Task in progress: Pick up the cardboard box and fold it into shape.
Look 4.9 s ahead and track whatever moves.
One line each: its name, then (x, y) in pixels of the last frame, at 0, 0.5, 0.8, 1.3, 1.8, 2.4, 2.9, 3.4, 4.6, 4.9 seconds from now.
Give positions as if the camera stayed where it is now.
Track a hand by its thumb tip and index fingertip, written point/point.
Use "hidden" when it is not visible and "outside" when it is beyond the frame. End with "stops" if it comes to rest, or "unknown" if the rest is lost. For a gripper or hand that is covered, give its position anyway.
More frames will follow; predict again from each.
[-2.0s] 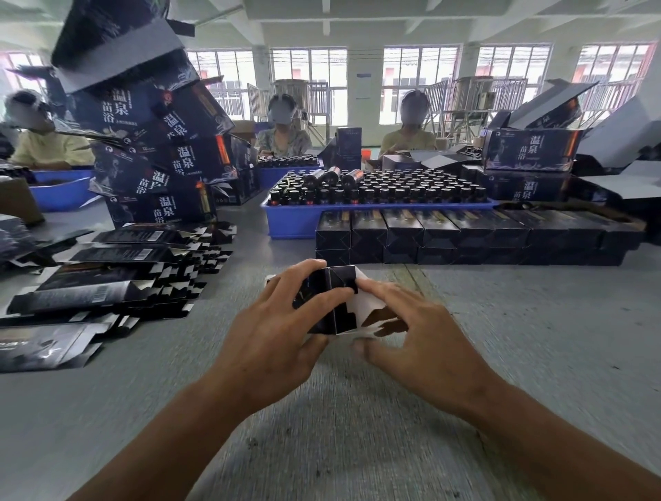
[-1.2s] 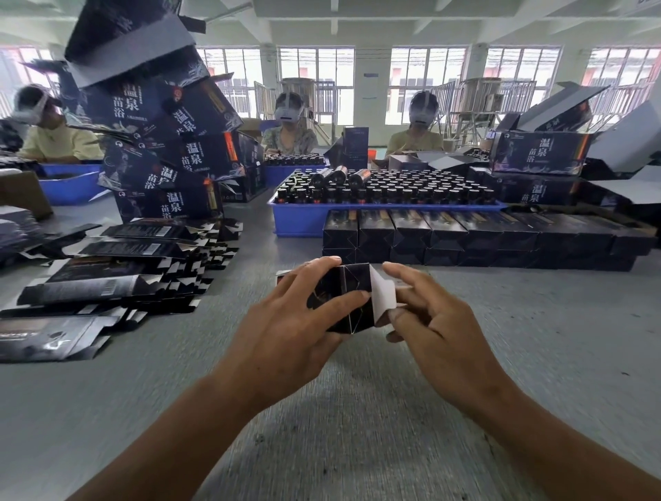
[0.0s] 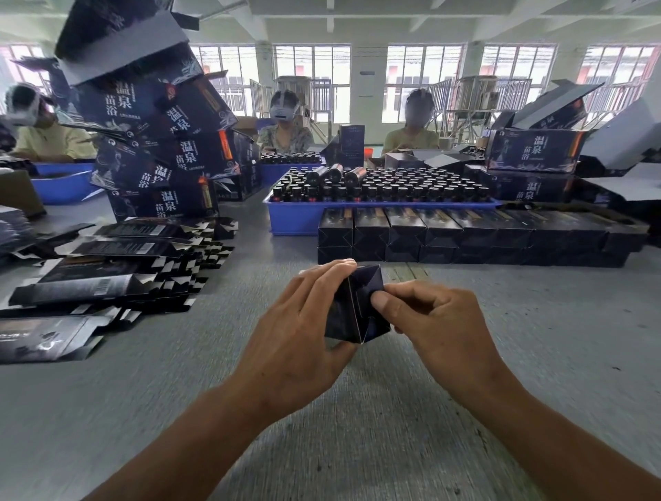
dark printed cardboard box: (351, 304) (351, 302) (350, 300) (353, 303) (348, 284) (356, 315) stops
left hand: (362, 341)/(352, 261) (366, 344)/(352, 259) (362, 343)/(351, 256) (363, 339)/(355, 258) (327, 276)/(291, 240) (351, 313)/(331, 272) (337, 292)/(340, 256) (332, 282)/(342, 265) (329, 276)/(342, 253) (326, 280)/(340, 265)
right hand: (376, 297)/(372, 288) (379, 294)/(373, 284) (380, 293)/(375, 285) (375, 293)/(372, 269) (369, 336)/(372, 293) (382, 292)/(389, 260) (382, 287)/(380, 244) (396, 275)/(374, 256) (397, 275)/(381, 258) (393, 278)/(377, 261)

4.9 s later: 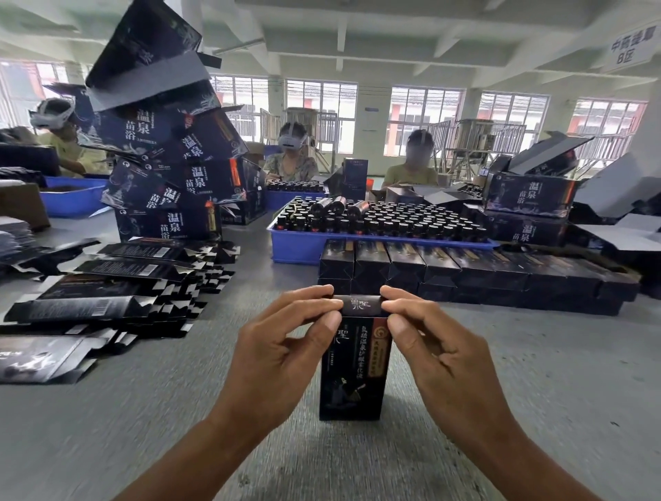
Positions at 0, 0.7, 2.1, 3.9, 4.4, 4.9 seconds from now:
dark printed cardboard box: (354, 359) (358, 358) (291, 339) (302, 275) stops
dark printed cardboard box: (39, 357) (39, 357) (39, 357) hidden (155, 401) (197, 395)
left hand: (330, 319)/(344, 304) (345, 326)/(345, 307) (224, 300)/(213, 302) unknown
right hand: (395, 321)/(380, 304) (391, 321)/(380, 308) (300, 381)/(290, 329) unknown

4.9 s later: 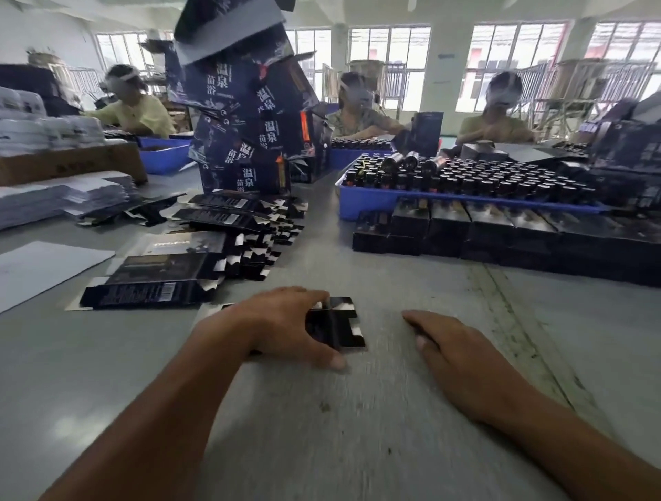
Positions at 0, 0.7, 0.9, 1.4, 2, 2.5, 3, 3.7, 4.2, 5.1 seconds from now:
dark printed cardboard box: (289, 325) (364, 296) (386, 293) (434, 302) (445, 304) (437, 300) (430, 296) (432, 299) (440, 295) (453, 305)
left hand: (343, 366)/(331, 293) (420, 341)/(401, 245) (434, 347)/(415, 253) (467, 354)/(478, 280) (456, 354)/(462, 291) (434, 347)/(448, 294) (425, 340)/(446, 290) (426, 344)/(449, 302) (430, 348)/(452, 276) (454, 359)/(460, 257)
right hand: (421, 328)/(403, 301) (446, 293)/(450, 294) (443, 295)/(435, 293) (477, 298)/(457, 285) (486, 300)/(476, 272) (482, 307)/(470, 272) (459, 325)/(457, 268) (459, 328)/(460, 281) (486, 307)/(480, 271) (472, 309)/(472, 291)

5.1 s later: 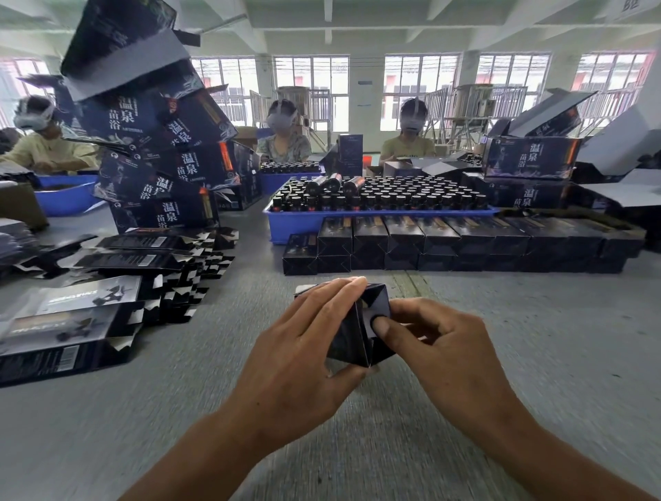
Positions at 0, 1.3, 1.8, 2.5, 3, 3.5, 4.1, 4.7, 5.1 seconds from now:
dark printed cardboard box: (353, 324) (360, 339) (360, 337) (358, 343) (358, 344) (357, 343) (355, 342) (390, 311) (383, 303)
left hand: (370, 373)/(361, 276) (361, 333)/(339, 298) (343, 316)/(345, 274) (337, 310)/(343, 289) (344, 303)/(342, 287) (337, 303)/(339, 258) (336, 301)/(345, 281) (367, 364)/(374, 308) (371, 372)/(364, 306)
right hand: (377, 323)/(374, 307) (389, 317)/(392, 275) (390, 310)/(393, 260) (398, 302)/(401, 273) (406, 296)/(397, 275) (403, 297)/(390, 279) (391, 309)/(386, 289) (441, 282)/(443, 283) (435, 283)/(435, 282)

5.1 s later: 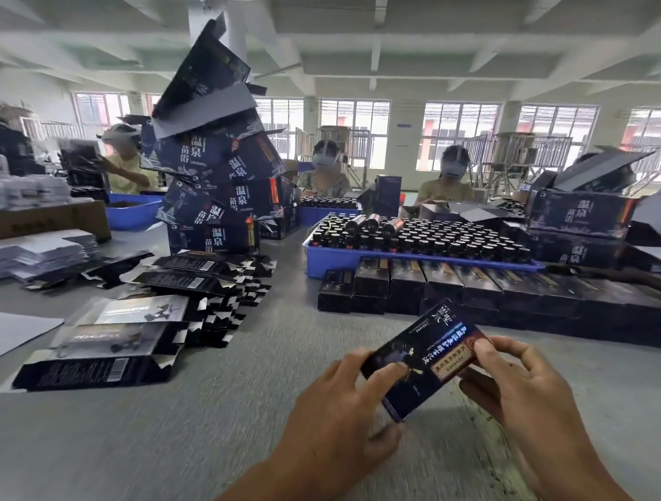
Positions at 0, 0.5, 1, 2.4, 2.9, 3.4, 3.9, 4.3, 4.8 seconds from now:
dark printed cardboard box: (426, 358) (325, 273) (333, 276) (346, 281) stops
dark printed cardboard box: (101, 354) (101, 354) (101, 354) (306, 389) (323, 371) (349, 380) (365, 374) (372, 380) (372, 378)
left hand: (408, 430)/(404, 358) (337, 284)/(319, 274) (345, 274)/(323, 261) (335, 429)/(311, 344) (347, 418)/(326, 325) (359, 415)/(353, 339) (389, 431)/(394, 345) (378, 426)/(407, 368) (384, 420)/(403, 364)
right hand: (479, 342)/(479, 341) (404, 386)/(405, 391) (394, 394)/(400, 393) (420, 388)/(409, 388) (428, 375)/(421, 370) (417, 388)/(413, 379) (410, 391)/(411, 364) (423, 380)/(427, 357) (418, 382)/(422, 339)

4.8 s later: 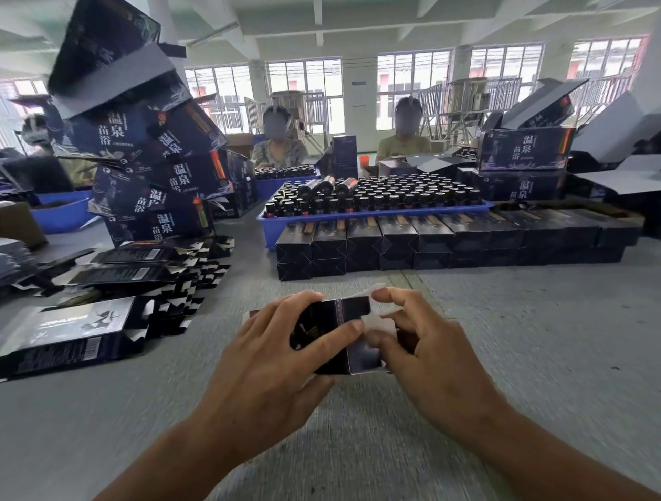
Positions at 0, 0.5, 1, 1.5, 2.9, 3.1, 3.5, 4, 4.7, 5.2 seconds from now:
dark printed cardboard box: (328, 336) (325, 334) (314, 328) (317, 325) (315, 327) (337, 306) (331, 342) (331, 347) (325, 355) (324, 360)
left hand: (336, 371)/(351, 316) (323, 372)/(339, 327) (316, 365)/(334, 312) (317, 365)/(337, 318) (334, 376)/(365, 305) (314, 317)/(292, 269) (319, 332)/(313, 289) (318, 331)/(300, 274) (311, 318)/(314, 293) (300, 314)/(314, 300)
right hand: (367, 330)/(366, 288) (368, 331)/(351, 307) (346, 360)/(342, 307) (362, 347)/(357, 292) (344, 351)/(364, 284) (367, 366)/(368, 308) (348, 350)/(355, 313) (366, 333)/(370, 298) (377, 311)/(352, 281) (372, 317)/(373, 268)

